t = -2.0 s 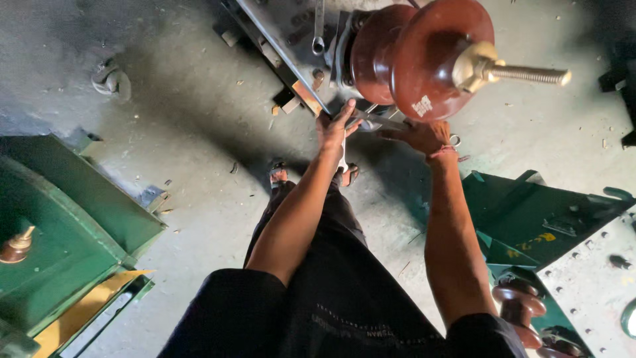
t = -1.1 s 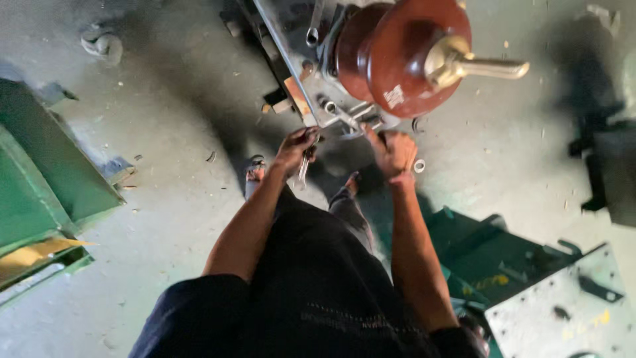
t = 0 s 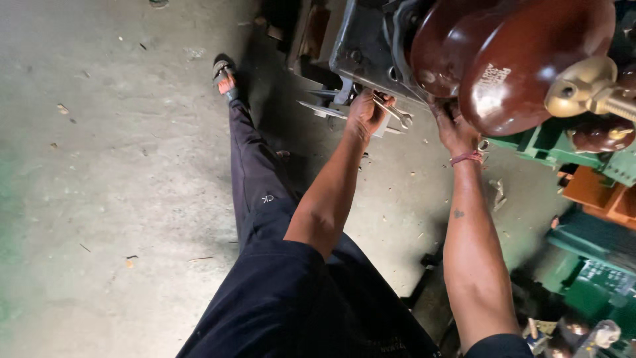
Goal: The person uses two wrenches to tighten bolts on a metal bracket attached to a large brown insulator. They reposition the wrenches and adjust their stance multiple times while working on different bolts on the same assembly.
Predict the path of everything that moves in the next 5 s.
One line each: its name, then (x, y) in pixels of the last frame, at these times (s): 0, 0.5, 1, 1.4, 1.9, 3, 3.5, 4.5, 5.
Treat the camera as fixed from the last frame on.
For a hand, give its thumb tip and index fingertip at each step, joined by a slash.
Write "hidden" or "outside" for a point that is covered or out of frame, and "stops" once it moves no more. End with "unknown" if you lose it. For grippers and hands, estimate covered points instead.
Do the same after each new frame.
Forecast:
long steel ring spanner: (433, 105) (427, 107) (425, 110) (423, 112) (421, 115) (418, 113) (417, 111) (416, 112) (387, 126)
small open-ended wrench: (389, 108) (389, 106) (382, 105) (382, 111) (378, 127) (369, 127) stops
left hand: (378, 66)/(383, 77) (387, 71)/(391, 67) (386, 69)/(391, 74) (383, 70)/(388, 78) (385, 79)/(389, 83) (375, 98)/(379, 91) (372, 97)/(374, 85) (382, 71)/(375, 78) (381, 80)/(374, 86)
right hand: (429, 101)/(444, 93) (426, 108)/(426, 125) (445, 93)/(450, 83) (435, 103)/(438, 95) (417, 109)/(417, 135) (418, 107)/(417, 126) (416, 105)/(413, 125) (428, 104)/(420, 116) (398, 132)/(389, 142)

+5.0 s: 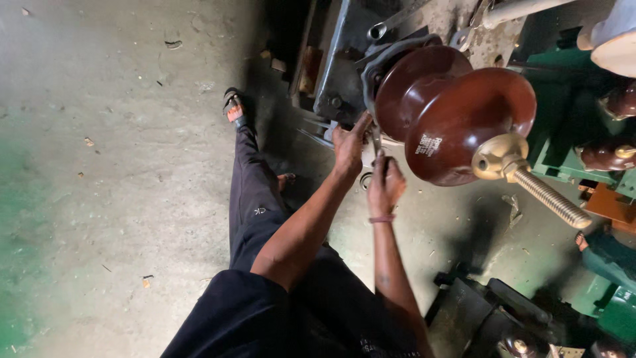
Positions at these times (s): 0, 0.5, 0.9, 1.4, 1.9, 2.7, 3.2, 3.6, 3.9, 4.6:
long steel ring spanner: (379, 154) (396, 144) (383, 150) (367, 157) (371, 155) hidden hidden (392, 178) (395, 175) (402, 173)
right hand: (388, 160)/(382, 168) (414, 138)/(415, 133) (439, 126)/(433, 121) (379, 157)/(379, 145) (391, 153)/(392, 138) (437, 128)/(441, 122) (434, 127)/(439, 123) (395, 149)/(408, 142) (387, 145)/(401, 139) (405, 137)/(418, 134)

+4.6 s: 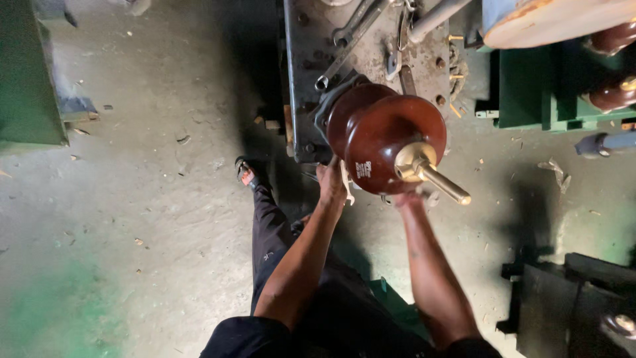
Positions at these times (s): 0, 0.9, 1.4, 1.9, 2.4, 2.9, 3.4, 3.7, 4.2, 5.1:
long steel ring spanner: (399, 187) (395, 189) (421, 156) (402, 179) (421, 151) (406, 168) (407, 164) (376, 201) (386, 191) (403, 172)
small open-ended wrench: (346, 182) (345, 194) (345, 192) (344, 179) (345, 191) (343, 196) (343, 199) (345, 198) (345, 181) (342, 195)
left hand: (341, 147)/(346, 153) (335, 151)/(339, 151) (339, 148)/(343, 153) (341, 146)/(347, 155) (340, 146)/(344, 153) (333, 149)/(337, 149) (330, 151)/(334, 146) (337, 152)/(341, 156) (343, 147)/(346, 156) (335, 148)/(340, 150)
right hand: (388, 155)/(401, 147) (382, 160)/(396, 154) (396, 141)/(408, 137) (388, 146)/(403, 142) (394, 139)/(409, 137) (389, 152)/(405, 149) (388, 144)/(394, 137) (365, 169)/(379, 161) (386, 145)/(398, 137) (383, 153)/(389, 145)

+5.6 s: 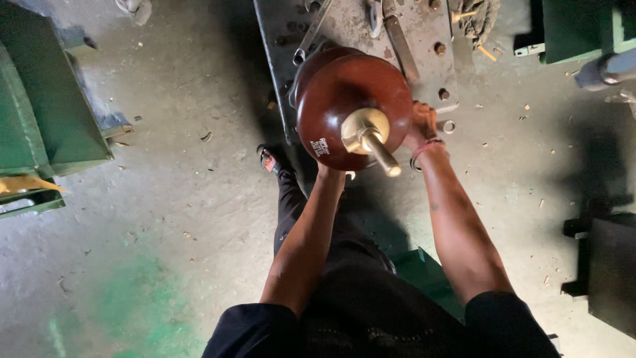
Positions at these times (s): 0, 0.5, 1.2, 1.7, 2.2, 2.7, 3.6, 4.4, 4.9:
long steel ring spanner: (403, 127) (398, 114) (390, 146) (387, 117) (390, 116) (377, 155) (373, 111) (393, 90) (385, 84)
small open-ended wrench: (349, 173) (343, 144) (338, 174) (339, 160) (340, 145) (325, 172) hidden (325, 136) (320, 131)
left hand: (331, 124)/(335, 115) (330, 97)/(331, 103) (336, 120)/(337, 124) (328, 130)/(328, 138) (332, 95)/(333, 105) (326, 126)/(333, 134) (312, 146)/(313, 158) (341, 148)/(332, 150) (337, 143)/(329, 145)
right hand: (382, 120)/(391, 114) (372, 112)/(393, 100) (377, 143)/(386, 139) (372, 125)/(388, 123) (364, 109)/(394, 122) (363, 144)/(379, 146) (358, 114)/(377, 112) (372, 96)/(389, 80) (370, 98)/(393, 81)

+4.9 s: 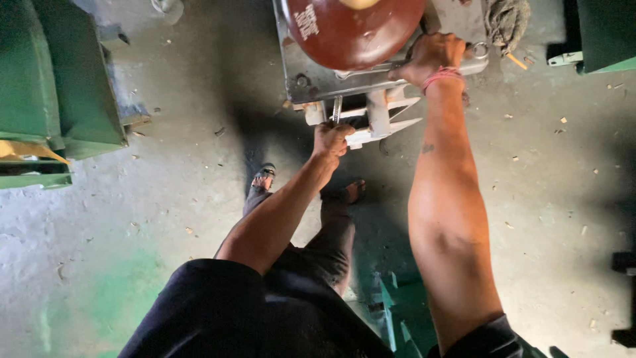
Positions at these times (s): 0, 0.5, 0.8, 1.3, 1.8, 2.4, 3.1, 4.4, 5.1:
long steel ring spanner: (407, 64) (409, 76) (410, 83) (414, 66) (401, 119) (451, 109) (406, 118) (455, 81) (444, 65)
small open-ended wrench: (335, 116) (342, 104) (337, 119) (340, 110) (316, 186) hidden hidden (382, 131) (388, 143)
left hand: (352, 130)/(344, 132) (354, 122)/(349, 123) (352, 130)/(345, 133) (351, 137)/(345, 137) (330, 150)/(330, 170) (368, 114)/(375, 118) (367, 91)/(374, 91) (358, 103)/(356, 93) (355, 94)/(353, 90)

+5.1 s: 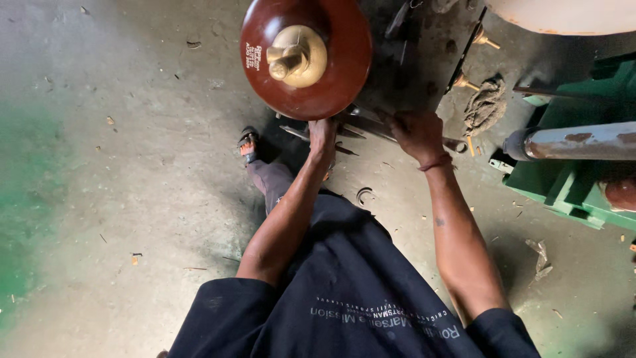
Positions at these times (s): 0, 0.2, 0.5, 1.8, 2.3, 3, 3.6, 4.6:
long steel ring spanner: (403, 128) (398, 109) (365, 150) (345, 144) (355, 141) (391, 122) (343, 147) (387, 161)
left hand: (327, 102)/(330, 97) (332, 100)/(326, 96) (333, 101)/(323, 95) (333, 101)/(329, 99) (336, 100)/(331, 95) (331, 92)/(319, 87) (336, 100)/(325, 97) (346, 114)/(348, 111)
right hand: (383, 119)/(396, 131) (380, 104)/(394, 110) (370, 123)/(374, 131) (349, 132)/(351, 141) (354, 126)/(359, 133) (368, 114)/(374, 120) (354, 132)/(351, 135) (357, 133)/(367, 150)

